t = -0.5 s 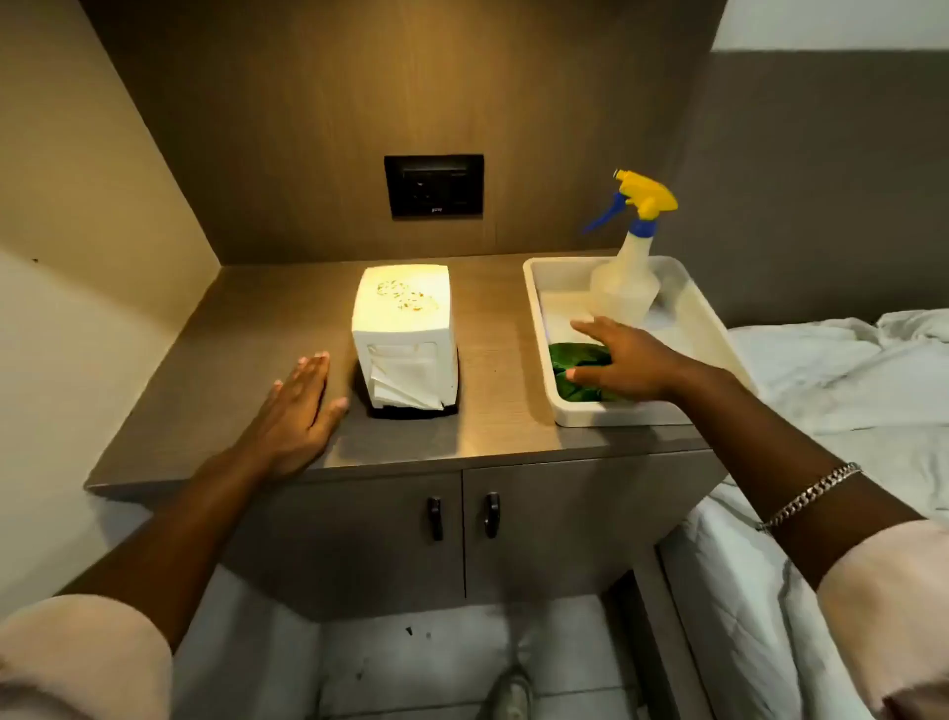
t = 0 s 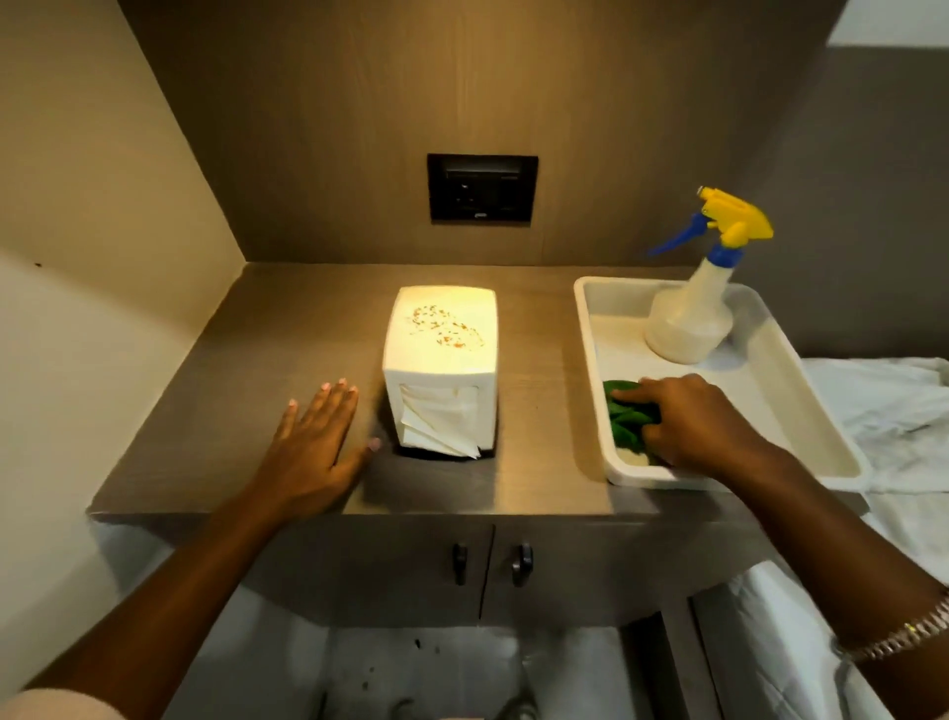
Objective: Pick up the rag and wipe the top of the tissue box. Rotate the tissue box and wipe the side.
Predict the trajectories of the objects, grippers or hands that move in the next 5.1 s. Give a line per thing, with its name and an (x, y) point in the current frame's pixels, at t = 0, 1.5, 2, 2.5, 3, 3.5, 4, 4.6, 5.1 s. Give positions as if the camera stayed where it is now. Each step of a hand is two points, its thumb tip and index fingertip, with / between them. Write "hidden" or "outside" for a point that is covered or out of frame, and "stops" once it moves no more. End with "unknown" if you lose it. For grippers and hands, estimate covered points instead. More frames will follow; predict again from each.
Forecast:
green rag: (629, 416) (415, 341) (423, 298) (461, 292) (548, 397) (564, 434) (526, 359) (527, 347) (436, 498)
left hand: (374, 436)/(349, 382) (389, 383)/(424, 274) (395, 383)/(427, 282) (393, 387)/(430, 282) (468, 404)/(510, 280) (498, 325)/(528, 287) (490, 326)/(505, 285) (490, 325)/(508, 281) (479, 296)/(489, 276)
right hand: (633, 432)/(613, 392) (441, 404)/(391, 333) (374, 329)/(393, 274) (399, 304)/(406, 274) (578, 375)/(593, 345) (556, 433)/(585, 404) (509, 353)/(532, 325) (511, 347)/(528, 320) (439, 466)/(455, 411)

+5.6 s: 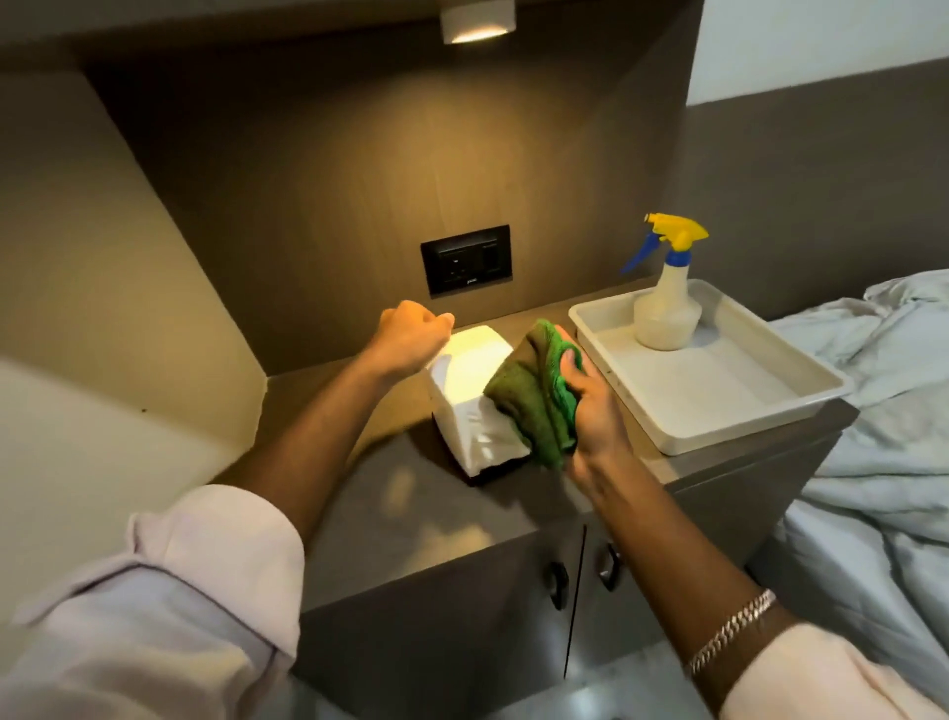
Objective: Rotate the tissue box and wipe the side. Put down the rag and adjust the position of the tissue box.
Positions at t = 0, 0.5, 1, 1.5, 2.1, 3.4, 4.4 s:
green rag: (537, 390) (552, 334) (544, 429) (462, 426) (449, 429) (675, 374) (715, 378)
white tissue box: (477, 401) (488, 400) (493, 402) (493, 402) (493, 402) (493, 402) (506, 396)
left hand: (451, 321)/(443, 351) (433, 355)/(434, 376) (500, 367)/(523, 332) (500, 364)/(526, 329) (494, 357)/(521, 322) (537, 371)/(514, 318) (467, 413)/(476, 388)
right hand: (562, 355)/(538, 340) (561, 297)/(533, 299) (531, 446)/(575, 406) (438, 442)/(509, 416) (427, 440)/(494, 408) (678, 390)/(637, 354) (553, 353)/(519, 391)

